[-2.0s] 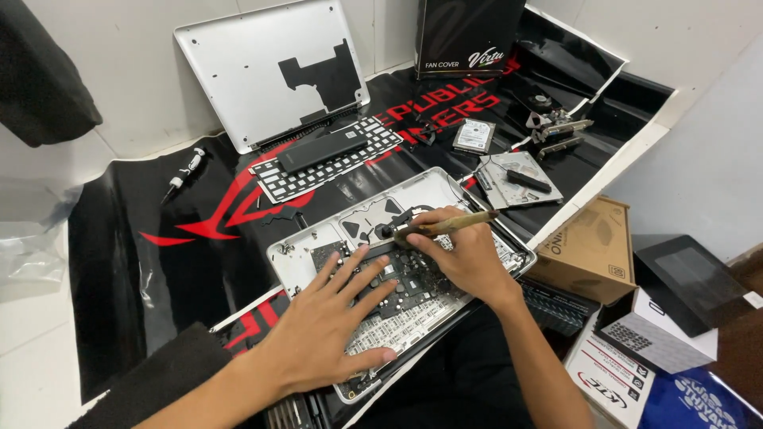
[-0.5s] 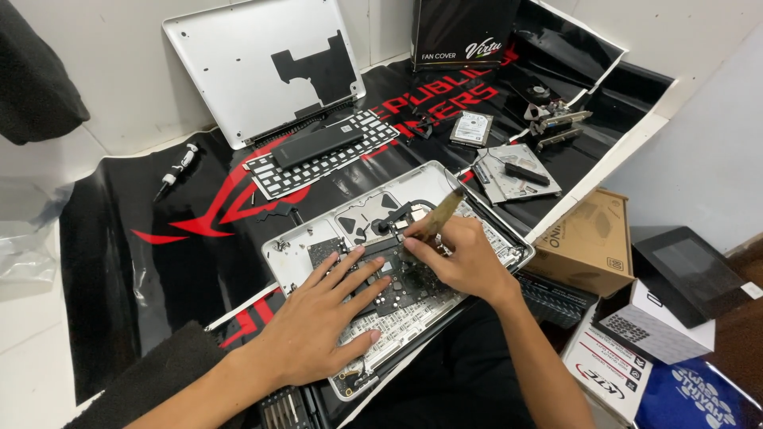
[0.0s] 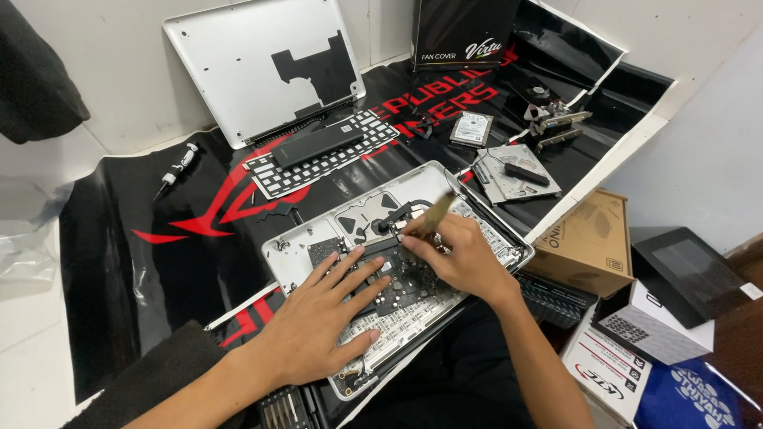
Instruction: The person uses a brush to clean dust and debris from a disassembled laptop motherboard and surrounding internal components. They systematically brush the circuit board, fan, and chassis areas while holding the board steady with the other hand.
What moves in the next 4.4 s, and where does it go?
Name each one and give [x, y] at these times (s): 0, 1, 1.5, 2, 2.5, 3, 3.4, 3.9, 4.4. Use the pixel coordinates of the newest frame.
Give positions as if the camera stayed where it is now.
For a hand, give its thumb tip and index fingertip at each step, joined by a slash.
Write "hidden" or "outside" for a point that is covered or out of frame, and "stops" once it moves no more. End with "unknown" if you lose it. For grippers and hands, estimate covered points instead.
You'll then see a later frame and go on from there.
wooden-handled cleaning brush: [428, 222] [426, 235] [434, 228] [433, 237] [438, 237] [441, 234] [442, 240] stops
right hand: [405, 245]/[404, 235] [404, 239]/[401, 225] [410, 230]/[401, 216] [404, 239]/[397, 224] [406, 248]/[402, 238] [408, 245]/[404, 238] [409, 255]/[405, 245] stops

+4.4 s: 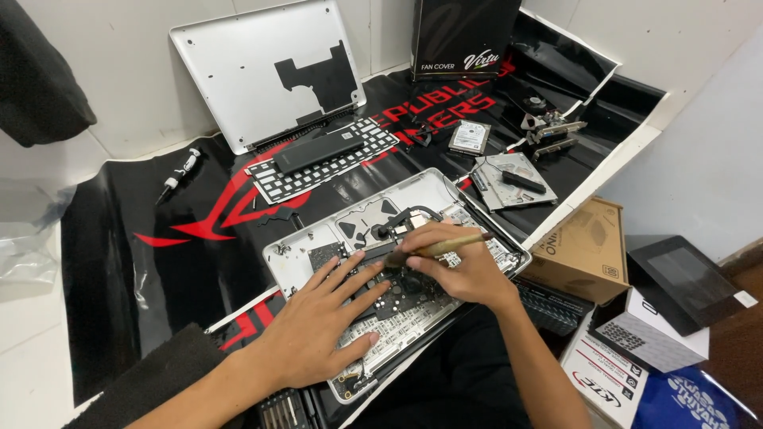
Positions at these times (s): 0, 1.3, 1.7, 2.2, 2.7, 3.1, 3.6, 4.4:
right hand: [407, 262]/[400, 250] [404, 252]/[400, 239] [403, 257]/[399, 243] [407, 262]/[400, 252] [406, 250]/[402, 237] [403, 251]/[401, 239] [408, 254]/[402, 242] [407, 247]/[405, 235]

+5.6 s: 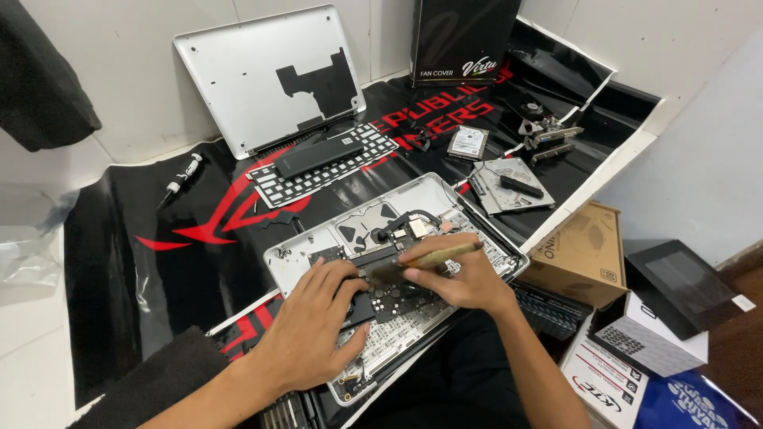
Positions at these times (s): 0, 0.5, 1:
right hand: [405, 273]/[398, 264] [406, 259]/[403, 243] [404, 278]/[398, 267]

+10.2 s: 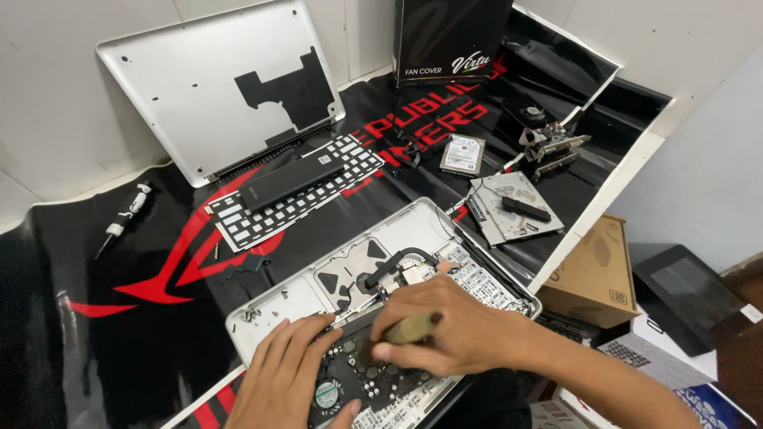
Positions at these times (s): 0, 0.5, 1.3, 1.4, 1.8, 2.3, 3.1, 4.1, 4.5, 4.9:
wooden-handled cleaning brush: [402, 334] [409, 311] [426, 310] [433, 301] [435, 289] [440, 290] [435, 294] [448, 277] [440, 293] [448, 306]
right hand: [373, 351]/[376, 342] [379, 337]/[384, 332] [398, 320]/[388, 318] [402, 312]/[393, 313] [407, 297]/[402, 302] [408, 300]/[405, 298] [404, 307]/[405, 303] [416, 284]/[415, 283] [412, 302]/[412, 306] [410, 313]/[411, 311]

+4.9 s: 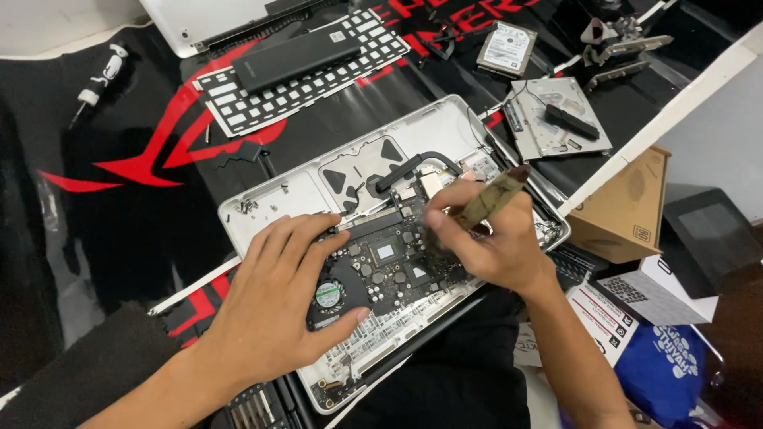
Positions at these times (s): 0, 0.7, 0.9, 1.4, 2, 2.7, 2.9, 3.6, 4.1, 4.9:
wooden-handled cleaning brush: [476, 211] [439, 259] [418, 267] [422, 269] [428, 274] [435, 274] [435, 279] [440, 275] [433, 273] [439, 271]
right hand: [430, 215]/[431, 214] [391, 269]/[391, 268] [378, 277]/[382, 270] [379, 286]/[378, 260] [382, 285]/[376, 274] [387, 281]/[377, 270] [384, 286]/[377, 283] [394, 278]/[387, 286] [395, 278]/[397, 289] [389, 278]/[382, 279]

